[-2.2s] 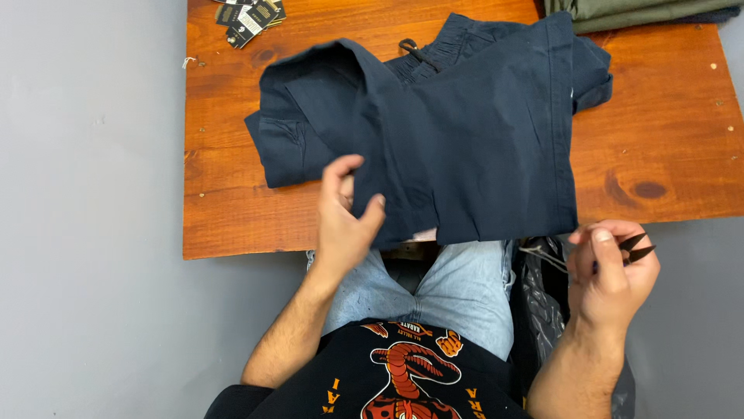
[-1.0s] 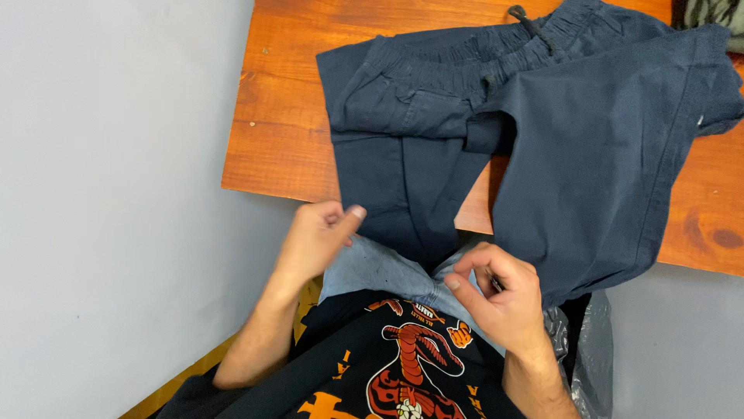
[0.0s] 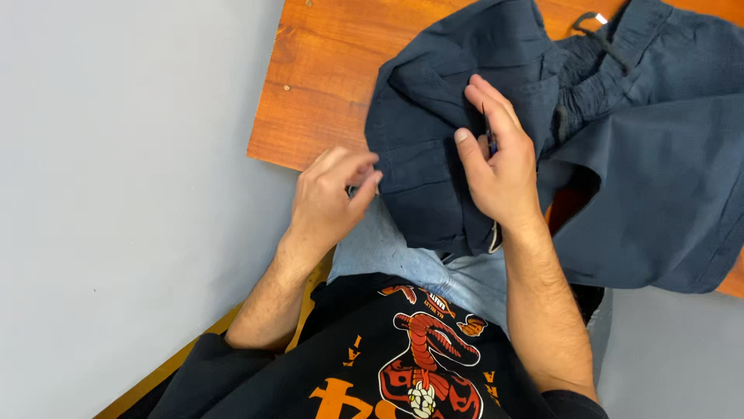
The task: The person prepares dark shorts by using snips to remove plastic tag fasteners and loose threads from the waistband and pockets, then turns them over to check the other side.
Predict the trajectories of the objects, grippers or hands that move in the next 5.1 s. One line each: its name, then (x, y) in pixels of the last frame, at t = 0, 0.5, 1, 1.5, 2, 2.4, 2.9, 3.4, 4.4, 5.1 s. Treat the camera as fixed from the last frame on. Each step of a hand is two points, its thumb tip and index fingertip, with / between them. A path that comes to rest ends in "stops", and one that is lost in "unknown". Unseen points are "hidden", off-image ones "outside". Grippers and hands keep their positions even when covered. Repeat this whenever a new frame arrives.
navy cargo shorts: (558, 134) (572, 128) (572, 139) (559, 149) (558, 153) (563, 161) stops
blue-handled thread snips: (489, 137) (506, 133) (519, 190) (481, 223) (486, 226) (477, 208) (471, 218) (483, 216) (479, 220) (480, 241)
left hand: (377, 179)/(375, 163) (399, 163)/(373, 146) (413, 169)/(407, 193) (438, 202)/(415, 226) (432, 201)/(411, 228) (427, 196)/(423, 219) (430, 197)/(432, 211) (428, 197)/(432, 210) (429, 196)/(431, 205) (428, 189)/(434, 209)
right hand: (463, 140)/(466, 97) (478, 127)/(486, 85) (472, 168)/(475, 157) (440, 205)/(446, 201) (467, 219)/(470, 219) (463, 219)/(467, 196) (455, 220)/(462, 210) (464, 218)/(471, 207) (462, 221)/(469, 212) (446, 241)/(466, 218)

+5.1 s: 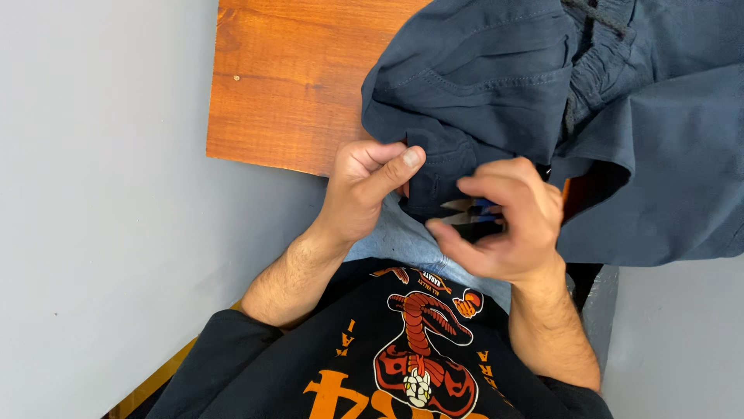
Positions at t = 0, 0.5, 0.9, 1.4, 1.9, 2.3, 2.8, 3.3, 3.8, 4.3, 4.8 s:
blue-handled thread snips: (477, 211) (460, 190) (486, 156) (489, 155) (492, 234) (469, 226) (457, 219) (450, 208) stops
left hand: (418, 157)/(424, 180) (448, 208)/(391, 152) (414, 166)/(424, 168) (424, 178)/(431, 188) (426, 185)/(438, 179) (432, 190)/(444, 187) (426, 188)/(433, 190) (423, 186)/(433, 191) (427, 190)/(436, 196) stops
right hand: (439, 214)/(461, 186) (438, 165)/(430, 169) (432, 154)/(440, 154) (434, 156)/(444, 155) (513, 217)/(470, 225) (477, 215)/(447, 246) (464, 210)/(437, 239) (458, 206)/(439, 236) (458, 203)/(448, 237) (460, 219)/(445, 237) (454, 214)/(441, 234)

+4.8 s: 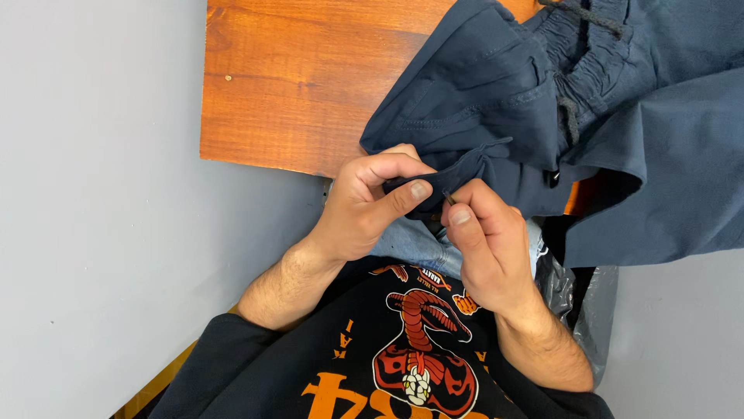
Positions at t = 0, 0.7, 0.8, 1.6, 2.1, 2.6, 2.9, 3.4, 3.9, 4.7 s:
navy cargo shorts: (570, 128) (568, 128) (568, 128) (571, 131) (574, 132) (578, 133) (572, 133) (573, 130) (569, 129) (431, 129)
blue-handled thread snips: (451, 200) (449, 199) (449, 199) (499, 230) (492, 223) (533, 210) (479, 208) (467, 206) (491, 206) (513, 199)
left hand: (433, 190)/(440, 196) (431, 189)/(438, 196) (429, 187)/(438, 195) (432, 193)/(443, 202) (447, 197)/(450, 202) (446, 191)/(453, 199) (446, 197)/(453, 201) (442, 203)/(450, 205) (438, 196)/(448, 198) (221, 153)/(221, 167)
right hand: (457, 210)/(444, 230) (456, 204)/(445, 232) (455, 205)/(445, 231) (449, 210)/(470, 208) (467, 190)/(458, 201) (485, 249)/(499, 188) (471, 218)/(483, 204) (468, 210)/(484, 214) (478, 215)/(487, 207) (485, 174)/(501, 191)

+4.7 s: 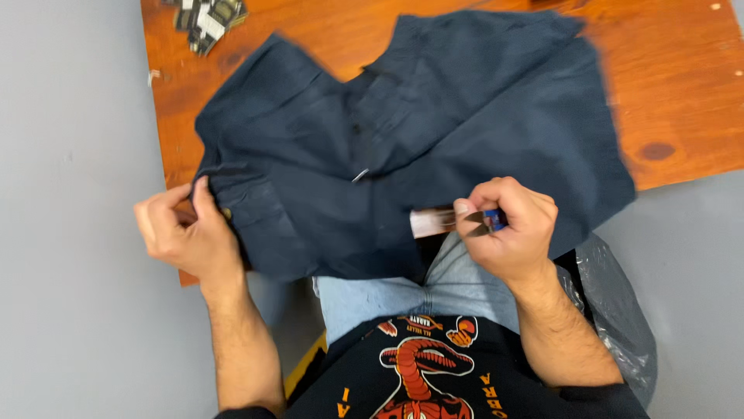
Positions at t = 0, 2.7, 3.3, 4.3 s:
navy cargo shorts: (407, 151) (390, 150) (402, 170) (362, 155)
blue-handled thread snips: (486, 221) (576, 205) hidden (449, 331)
left hand: (198, 185)/(198, 199) (442, 391)/(423, 392) (428, 157)/(404, 108) (487, 133)/(503, 129)
right hand: (459, 198)/(474, 213) (537, 184)/(553, 217) (465, 273)/(518, 290) (426, 332)/(472, 333)

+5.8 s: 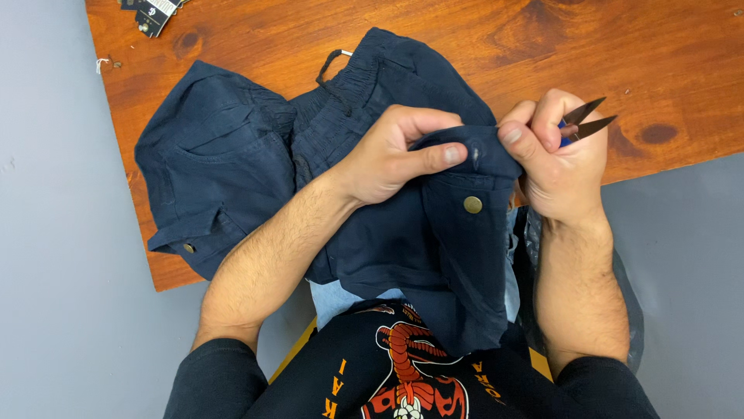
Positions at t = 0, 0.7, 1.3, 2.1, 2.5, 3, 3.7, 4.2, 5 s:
navy cargo shorts: (331, 180) (350, 175) (358, 161) stops
blue-handled thread snips: (575, 127) (603, 136) (488, 219) (486, 223) (484, 215) (480, 201) stops
left hand: (466, 157)/(469, 166) (484, 183)/(483, 181) (470, 183)/(465, 187) (470, 188)/(468, 193) (473, 192)/(476, 196) (472, 191)/(474, 197) stops
right hand: (502, 131)/(551, 155) (539, 135)/(572, 152) (502, 206)/(448, 236) (490, 210)/(458, 239) (491, 209)/(464, 240) (489, 207)/(479, 247) (483, 210)/(469, 232) (484, 210)/(471, 234) (489, 212)/(474, 240)

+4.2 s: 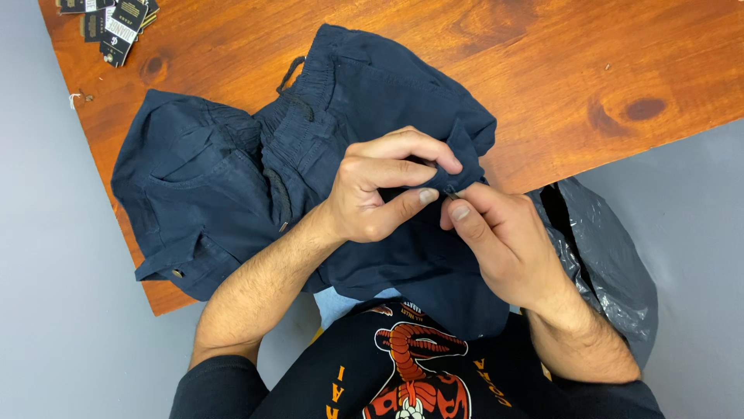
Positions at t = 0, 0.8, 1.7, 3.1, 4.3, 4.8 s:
blue-handled thread snips: (452, 196) (457, 198) (459, 200) (502, 202) (481, 193) (471, 194)
left hand: (439, 191)/(438, 195) (438, 193)/(438, 196) (437, 186)/(447, 187) (443, 182)/(457, 181) (448, 186)/(462, 186) (446, 193)/(463, 190)
right hand: (458, 210)/(450, 233) (463, 211)/(455, 239) (468, 204)/(444, 239) (476, 192)/(490, 176) (476, 182)/(480, 180) (475, 186)/(474, 187)

